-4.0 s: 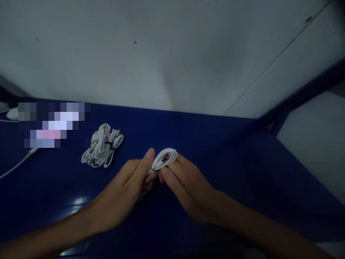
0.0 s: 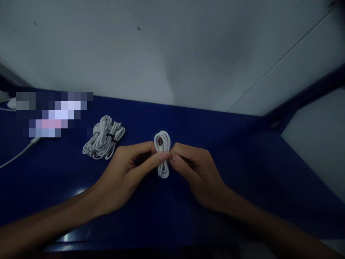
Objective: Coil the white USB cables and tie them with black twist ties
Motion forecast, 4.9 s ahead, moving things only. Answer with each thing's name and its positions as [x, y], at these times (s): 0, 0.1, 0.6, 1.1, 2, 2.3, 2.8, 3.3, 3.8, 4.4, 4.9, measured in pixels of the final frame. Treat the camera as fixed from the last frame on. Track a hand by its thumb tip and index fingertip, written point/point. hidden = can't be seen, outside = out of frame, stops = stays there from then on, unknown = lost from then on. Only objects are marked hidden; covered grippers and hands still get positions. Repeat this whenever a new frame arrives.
coiled white USB cable with black tie: [163, 154] [162, 156] [162, 161] [168, 160] [162, 149] [162, 148] [160, 149] [159, 149] [161, 146] [162, 146] [162, 140]
left hand: [168, 155]/[167, 168] [167, 152]/[168, 170] [165, 149]/[165, 155] [164, 161]/[174, 150] [167, 149]/[166, 153] [167, 148]/[166, 150] [164, 146]/[166, 151] [160, 144]/[166, 147] [164, 148]/[169, 149] [165, 152]/[165, 151] [161, 150]/[161, 141]
right hand: [168, 155]/[180, 175] [168, 157]/[178, 176] [171, 160]/[177, 176] [170, 149]/[178, 169] [173, 149]/[176, 162] [171, 151]/[171, 156] [173, 150]/[168, 152] [175, 147]/[167, 151] [170, 147]/[168, 152] [170, 153]/[165, 155] [169, 158]/[159, 153]

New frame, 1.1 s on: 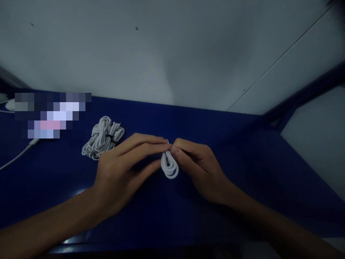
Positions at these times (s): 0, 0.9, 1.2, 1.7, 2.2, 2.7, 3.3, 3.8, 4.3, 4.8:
coiled white USB cable with black tie: [169, 160] [163, 149] [162, 148] [161, 149] [159, 148] [161, 146] [162, 145] [162, 139] [163, 147] [164, 154]
left hand: [165, 161]/[175, 150] [167, 149]/[166, 153] [167, 148]/[166, 150] [164, 146]/[166, 151] [160, 144]/[166, 147] [164, 148]/[170, 149] [165, 151]/[165, 151] [161, 150]/[161, 141] [165, 156]/[160, 147] [159, 156]/[154, 156]
right hand: [170, 149]/[179, 169] [173, 149]/[176, 161] [171, 151]/[171, 155] [174, 150]/[168, 152] [175, 146]/[167, 151] [170, 146]/[168, 151] [170, 152]/[165, 155] [170, 158]/[159, 152] [170, 154]/[165, 165] [171, 163]/[158, 157]

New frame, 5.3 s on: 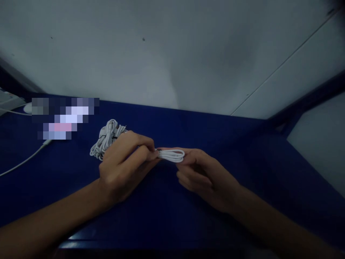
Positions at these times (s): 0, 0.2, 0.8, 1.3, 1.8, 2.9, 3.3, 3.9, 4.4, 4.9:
coiled white USB cable with black tie: [164, 155] [165, 159] [162, 153] [163, 146] [161, 155] [163, 157] [167, 157] [171, 155] [189, 147] [195, 144]
left hand: [159, 157]/[157, 164] [158, 159]/[161, 168] [159, 149]/[154, 132] [160, 143]/[168, 146] [162, 146]/[169, 147] [161, 144]/[169, 144] [164, 141]/[171, 144] [163, 141]/[170, 137] [161, 140]/[170, 136] [162, 139]/[172, 140]
right hand: [178, 159]/[159, 159] [180, 145]/[160, 161] [164, 158]/[159, 154] [165, 151]/[162, 151] [159, 163]/[153, 156] [164, 151]/[153, 157] [163, 153]/[155, 154] [166, 148]/[160, 150] [181, 140]/[191, 151] [189, 138]/[199, 148]

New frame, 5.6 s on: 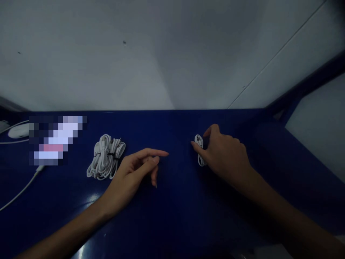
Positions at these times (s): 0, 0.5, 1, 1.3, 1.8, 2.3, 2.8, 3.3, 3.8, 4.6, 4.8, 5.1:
coiled white USB cable with black tie: [200, 150] [199, 149] [195, 150] [197, 142] [196, 147] [199, 146] [199, 146] [200, 146] [200, 147] [199, 152] stops
coiled white USB cable with black tie: [104, 152] [104, 152] [104, 152] [104, 152] [104, 152] [104, 152] [104, 152] [104, 152] [104, 152] [106, 154] [100, 148] [152, 144]
left hand: [161, 156]/[170, 155] [161, 156]/[169, 156] [161, 157]/[169, 157] [161, 157]/[170, 158] [161, 156]/[169, 158] [160, 157]/[169, 160] [160, 158]/[169, 161] [159, 158]/[169, 161] [158, 158]/[166, 162] [109, 149]/[99, 154] [103, 144]/[98, 151] [154, 146]/[153, 148]
right hand: [194, 141]/[204, 140] [193, 140]/[200, 141] [191, 145]/[196, 144] [192, 141]/[198, 141] [193, 139]/[196, 138] [194, 139]/[197, 137] [195, 139]/[198, 138] [195, 136]/[200, 137] [196, 139]/[199, 138] [196, 143]/[199, 141] [196, 142]/[199, 140] [197, 137]/[203, 134]

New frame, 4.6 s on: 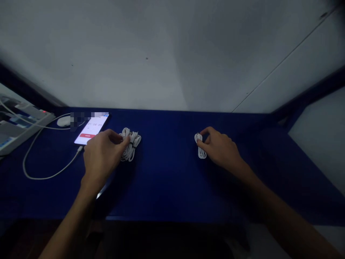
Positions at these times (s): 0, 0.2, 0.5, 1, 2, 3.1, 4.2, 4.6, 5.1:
coiled white USB cable with black tie: [201, 146] [201, 145] [201, 145] [198, 135] stops
coiled white USB cable with black tie: [125, 142] [123, 136] [163, 135] [171, 147] [173, 148] [172, 147] [174, 148] [175, 148] [171, 145]
left hand: [130, 137]/[123, 141] [129, 132]/[123, 138] [165, 135]/[164, 137] [176, 151]/[176, 142] [173, 149]/[174, 146] [175, 149]/[173, 150] [175, 151]/[177, 149] [176, 153]/[176, 148] [173, 147]/[171, 146]
right hand: [198, 138]/[201, 137] [198, 138]/[201, 136] [199, 133]/[205, 131] [176, 149]/[174, 147] [174, 151]/[175, 150] [174, 150]/[177, 147] [179, 148]/[179, 153] [178, 147]/[179, 155] [177, 149]/[176, 147]

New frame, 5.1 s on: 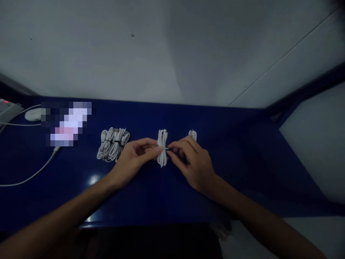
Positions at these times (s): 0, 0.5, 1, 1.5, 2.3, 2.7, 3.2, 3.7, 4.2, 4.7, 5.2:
coiled white USB cable with black tie: [162, 148] [163, 152] [165, 149] [164, 148] [166, 147] [170, 148] [165, 149] [162, 148] [164, 151] [163, 148] [164, 145]
left hand: [165, 151]/[163, 148] [168, 152]/[165, 154] [168, 154]/[165, 149] [166, 153]/[165, 148] [165, 153]/[166, 148] [165, 155]/[168, 150] [169, 154]/[167, 149] [169, 155]/[163, 150] [169, 160]/[160, 154] [167, 156]/[159, 152] [167, 155]/[159, 150]
right hand: [170, 152]/[168, 149] [170, 151]/[168, 153] [172, 149]/[169, 155] [170, 149]/[168, 151] [170, 149]/[169, 154] [169, 149]/[170, 155] [173, 148]/[173, 156] [171, 152]/[168, 151] stops

